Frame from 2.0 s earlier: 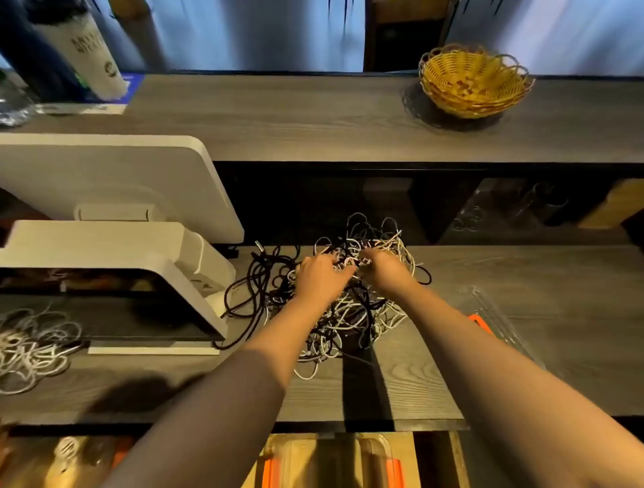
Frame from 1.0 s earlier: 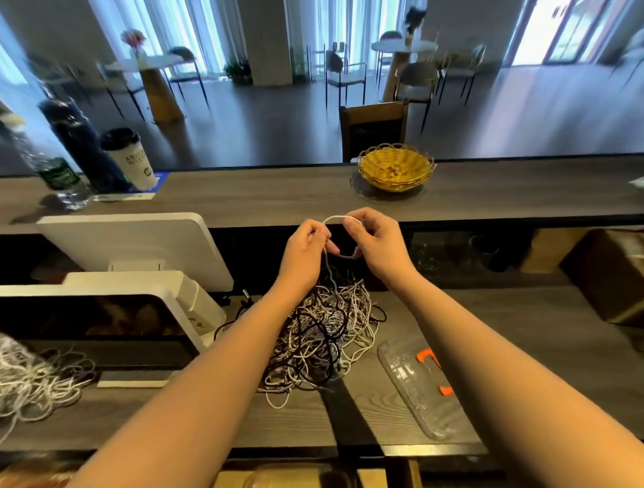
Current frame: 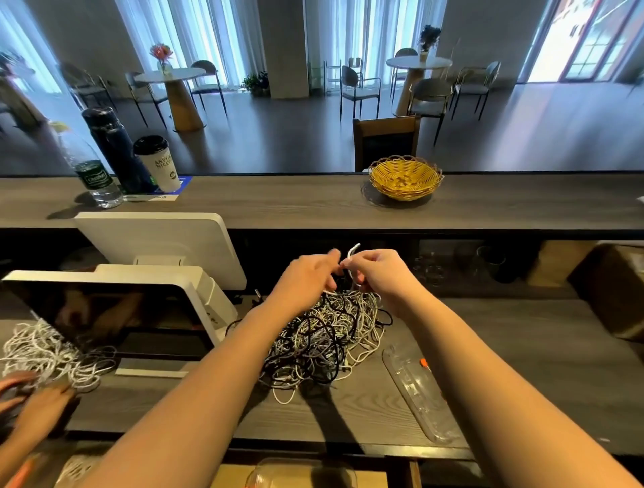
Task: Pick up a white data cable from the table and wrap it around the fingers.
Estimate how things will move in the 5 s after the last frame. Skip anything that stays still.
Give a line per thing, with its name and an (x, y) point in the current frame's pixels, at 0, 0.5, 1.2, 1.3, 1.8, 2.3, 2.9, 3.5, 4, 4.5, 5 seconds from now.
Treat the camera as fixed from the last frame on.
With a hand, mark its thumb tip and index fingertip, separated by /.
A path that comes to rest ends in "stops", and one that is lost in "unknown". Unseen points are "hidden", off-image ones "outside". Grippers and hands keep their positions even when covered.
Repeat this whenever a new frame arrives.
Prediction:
white data cable: (348, 264) (350, 283) (356, 323) (353, 321) (352, 343) (366, 362) (384, 350) (359, 311) (361, 305) (364, 314) (374, 332)
left hand: (335, 249)/(341, 273) (345, 281)/(344, 306) (337, 287)/(352, 313) (331, 287)/(348, 314) (332, 294)/(354, 311) (372, 309)/(383, 326) (397, 324)/(402, 365) (348, 295)/(366, 301) (338, 266)/(366, 257) (329, 251)/(346, 242) (385, 289)/(396, 330)
right hand: (346, 263)/(342, 273) (356, 275)/(364, 269) (365, 337)/(366, 366) (363, 342)/(369, 376) (380, 372)/(382, 413) (367, 389)/(368, 409) (375, 327)/(380, 328) (385, 323)/(409, 339) (385, 328)/(385, 360) (390, 337)/(386, 364) (383, 338)/(377, 345)

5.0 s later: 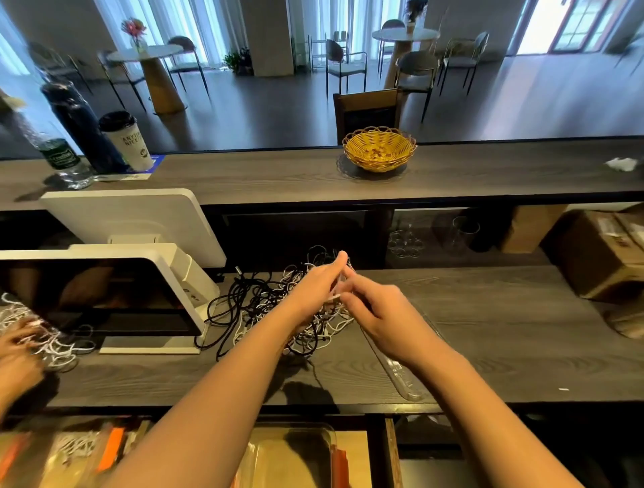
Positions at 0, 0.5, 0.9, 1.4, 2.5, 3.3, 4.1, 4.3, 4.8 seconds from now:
white data cable: (335, 292) (339, 307) (323, 302) (320, 286) (329, 278) (311, 280) (282, 262) (277, 256) (274, 286)
left hand: (347, 252)/(359, 290) (370, 317)/(368, 342) (331, 285)/(345, 300) (296, 255)/(322, 253) (333, 246)/(350, 281) (316, 279)/(325, 295) (258, 251)/(287, 252) (245, 249)/(278, 253) (237, 275)/(269, 261)
right hand: (342, 296)/(337, 302) (341, 279)/(354, 278) (359, 293)/(359, 298) (351, 317)/(355, 342) (326, 294)/(321, 293) (327, 267)/(334, 267) (344, 257)/(337, 260) (352, 233)/(345, 229) (368, 277)/(366, 288)

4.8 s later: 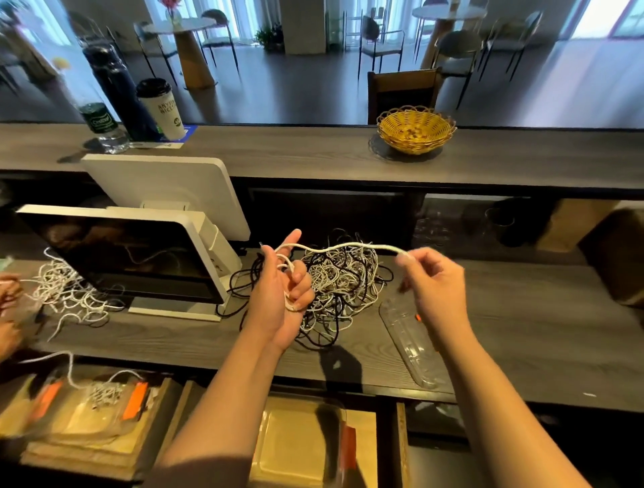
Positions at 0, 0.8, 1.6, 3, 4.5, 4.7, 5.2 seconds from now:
white data cable: (302, 258) (299, 272) (305, 291) (289, 271) (300, 275) (305, 275) (302, 310)
left hand: (267, 244)/(298, 233) (263, 253)/(297, 242) (287, 232)/(292, 235) (305, 255)/(321, 271) (271, 226)/(308, 224) (306, 226)/(343, 246) (325, 248)/(343, 305)
right hand: (399, 257)/(396, 268) (455, 226)/(445, 241) (388, 273)/(389, 287) (409, 284)/(391, 264) (313, 323)/(317, 327) (290, 308)/(292, 305) (324, 279)/(336, 278)

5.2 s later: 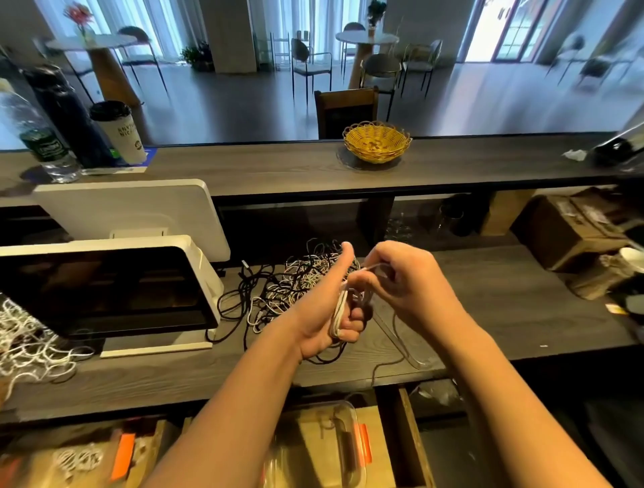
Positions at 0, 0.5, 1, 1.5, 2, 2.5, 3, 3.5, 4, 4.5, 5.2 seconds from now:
white data cable: (341, 307) (384, 307) (373, 268) (337, 284) (352, 287) (389, 322) (391, 330) (350, 295) (312, 283) (307, 313) (391, 353)
left hand: (357, 248)/(376, 296) (401, 294)/(416, 311) (350, 237)/(385, 226) (309, 251)/(340, 238) (337, 254)/(379, 270) (387, 278)/(417, 344) (413, 329)/(425, 360) (355, 267)/(383, 276) (284, 254)/(315, 238) (265, 247)/(295, 244) (400, 306)/(401, 363)
right hand: (355, 277)/(367, 273) (405, 268)/(412, 272) (416, 274)/(419, 296) (364, 343)/(366, 355) (361, 341)/(353, 346) (385, 308)/(406, 307) (416, 299)/(446, 295) (418, 292)/(423, 326) (395, 326)/(397, 356) (363, 352)/(362, 375) (416, 288)/(406, 291)

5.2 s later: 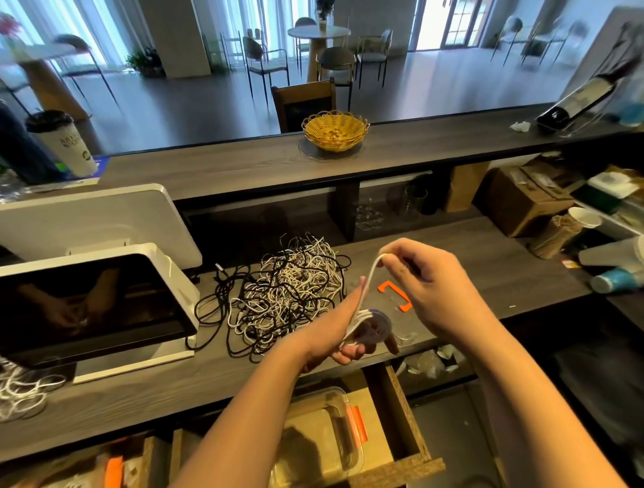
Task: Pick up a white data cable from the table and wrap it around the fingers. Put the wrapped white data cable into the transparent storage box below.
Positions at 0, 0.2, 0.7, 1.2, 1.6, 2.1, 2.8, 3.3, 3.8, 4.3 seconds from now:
white data cable: (365, 324) (375, 323) (320, 289) (288, 274) (281, 268) (320, 285) (326, 295) (337, 277) (328, 272) (322, 300)
left hand: (368, 278)/(377, 334) (409, 323)/(386, 348) (331, 270)/(357, 274) (281, 245)/(305, 237) (280, 238)/(307, 236) (336, 284)/(340, 302) (334, 260)/(363, 254) (342, 249)/(372, 242) (330, 249)/(350, 236) (312, 259)/(328, 254)
right hand: (381, 258)/(371, 263) (394, 254)/(385, 251) (364, 273)/(362, 282) (338, 271)/(337, 283) (353, 283)/(350, 295) (330, 254)/(319, 244) (371, 255)/(357, 288) (326, 301)/(326, 308) (322, 295)/(318, 299) (315, 315)/(323, 317)

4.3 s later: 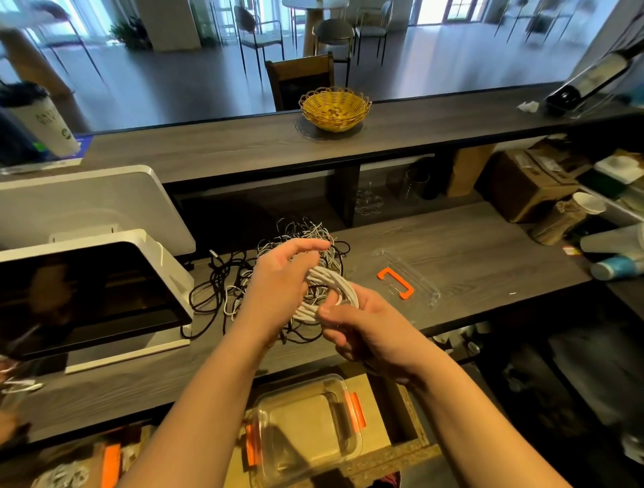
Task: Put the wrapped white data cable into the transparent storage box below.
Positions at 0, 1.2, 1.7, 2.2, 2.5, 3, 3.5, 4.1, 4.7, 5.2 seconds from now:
white data cable: (325, 293) (371, 259) (396, 279) (376, 258) (369, 260) (382, 267) (391, 274) (396, 277) (402, 280) (402, 279)
left hand: (314, 249)/(331, 243) (346, 222)/(346, 270) (375, 241)/(384, 286) (356, 239)/(379, 271) (348, 245)/(361, 275) (357, 247)/(366, 285) (358, 260)/(371, 293) (374, 249)/(390, 260) (403, 280)/(403, 283) (401, 287)/(405, 280)
right hand: (318, 310)/(326, 312) (382, 300)/(382, 319) (392, 258)/(385, 265) (377, 290)/(377, 299) (370, 318)/(372, 332) (390, 306)/(377, 311) (391, 298)/(373, 285) (387, 253)/(395, 265) (405, 249)/(406, 255) (405, 248)/(401, 245)

